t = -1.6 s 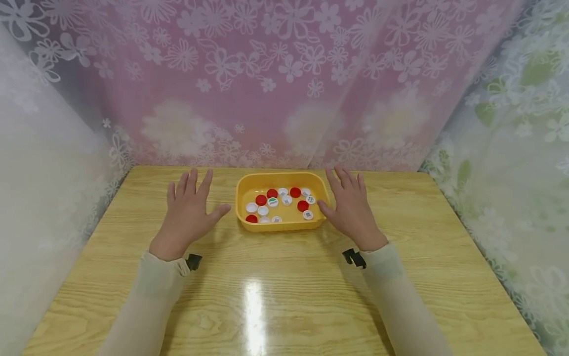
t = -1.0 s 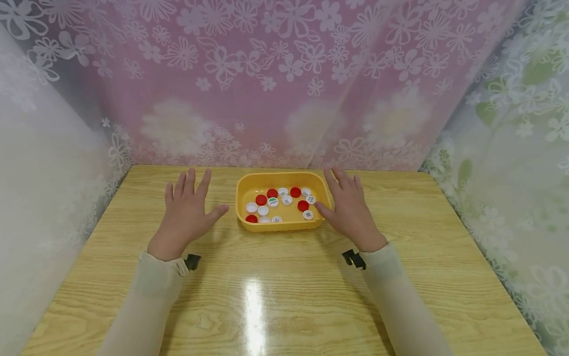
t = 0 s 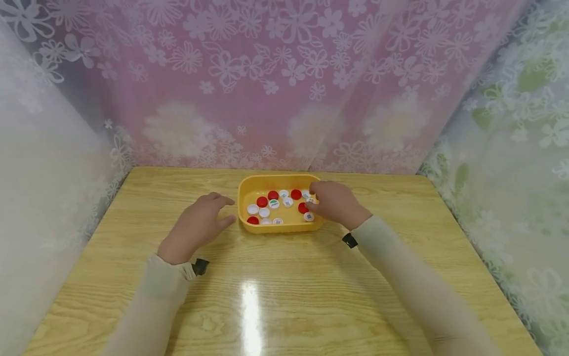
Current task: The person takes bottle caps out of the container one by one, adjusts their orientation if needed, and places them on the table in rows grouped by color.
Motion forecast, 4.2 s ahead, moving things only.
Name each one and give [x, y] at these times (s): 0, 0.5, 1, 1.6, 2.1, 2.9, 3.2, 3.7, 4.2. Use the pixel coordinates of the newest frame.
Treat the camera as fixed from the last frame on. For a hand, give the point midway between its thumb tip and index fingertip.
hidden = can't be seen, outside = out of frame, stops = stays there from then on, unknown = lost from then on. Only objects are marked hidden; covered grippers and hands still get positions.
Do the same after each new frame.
white bottle cap with QR code: [309, 217] hidden hidden [281, 219] [257, 238] [251, 255] [248, 258] stops
left hand: [241, 210] [248, 224] stops
right hand: [315, 203] [315, 217] [315, 215] [286, 217] [262, 238] [259, 258] [255, 258] [255, 262] [277, 218]

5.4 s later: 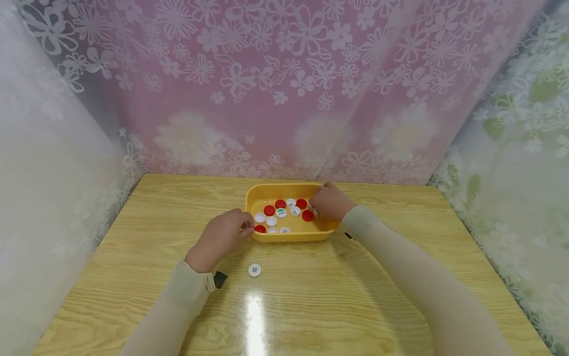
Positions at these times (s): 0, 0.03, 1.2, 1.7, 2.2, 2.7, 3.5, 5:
white bottle cap with teal print: [316, 211] [316, 211] [289, 213] [278, 258] [268, 266] stops
right hand: [323, 210] [323, 210] [293, 216] [283, 258] [276, 265] [275, 268] [275, 269] [300, 213]

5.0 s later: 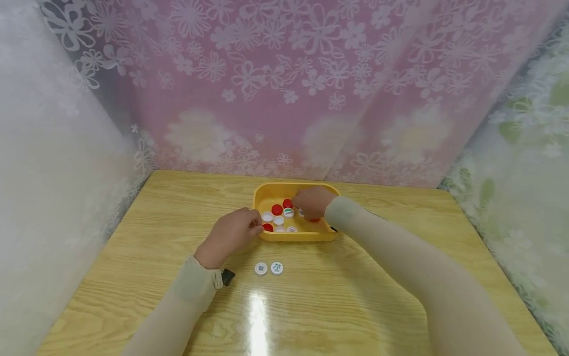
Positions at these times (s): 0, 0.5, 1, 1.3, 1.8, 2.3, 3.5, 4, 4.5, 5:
white bottle cap with gray code: [301, 212] [297, 204] [288, 213] [294, 227] [294, 239] [298, 258] [292, 266] stops
left hand: [268, 230] [269, 230] [270, 231] [270, 232] [267, 228] [264, 221] stops
right hand: [308, 213] [303, 209] [291, 216] [298, 230] [299, 241] [303, 261] [298, 268] [298, 268] [306, 221] [322, 198]

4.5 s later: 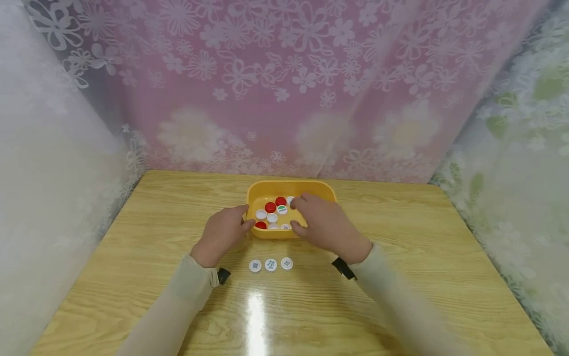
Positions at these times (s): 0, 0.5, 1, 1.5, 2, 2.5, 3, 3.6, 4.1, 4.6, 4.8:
white bottle cap with gray code: [315, 201] [315, 201] [312, 200] [309, 200] [306, 200] [301, 246] [304, 256] [303, 262] stops
right hand: [299, 218] [315, 195] [318, 201] [319, 204] [307, 203] [303, 246] [308, 258] [309, 263] [305, 230] [287, 194] [289, 201]

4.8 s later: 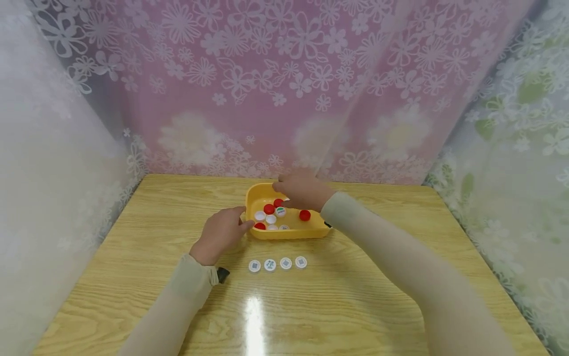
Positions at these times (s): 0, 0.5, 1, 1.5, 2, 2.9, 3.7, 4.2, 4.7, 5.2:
white bottle cap with green logo: [280, 211] [280, 211] [278, 208] [276, 204] [321, 230] hidden hidden [317, 261] stops
right hand: [287, 202] [287, 216] [283, 217] [278, 209] [323, 234] [323, 257] [307, 244] [290, 213] [289, 226] [291, 224]

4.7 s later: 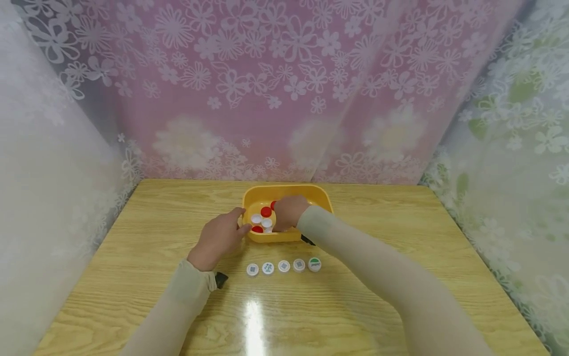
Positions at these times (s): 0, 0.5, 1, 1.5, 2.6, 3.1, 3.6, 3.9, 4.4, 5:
white bottle cap with gray code: [280, 225] [280, 219] [279, 214] [274, 223] [254, 287] stops
right hand: [286, 228] [288, 226] [285, 217] [278, 228] [262, 288] [263, 291] [260, 290] [261, 289] [275, 225] [276, 226]

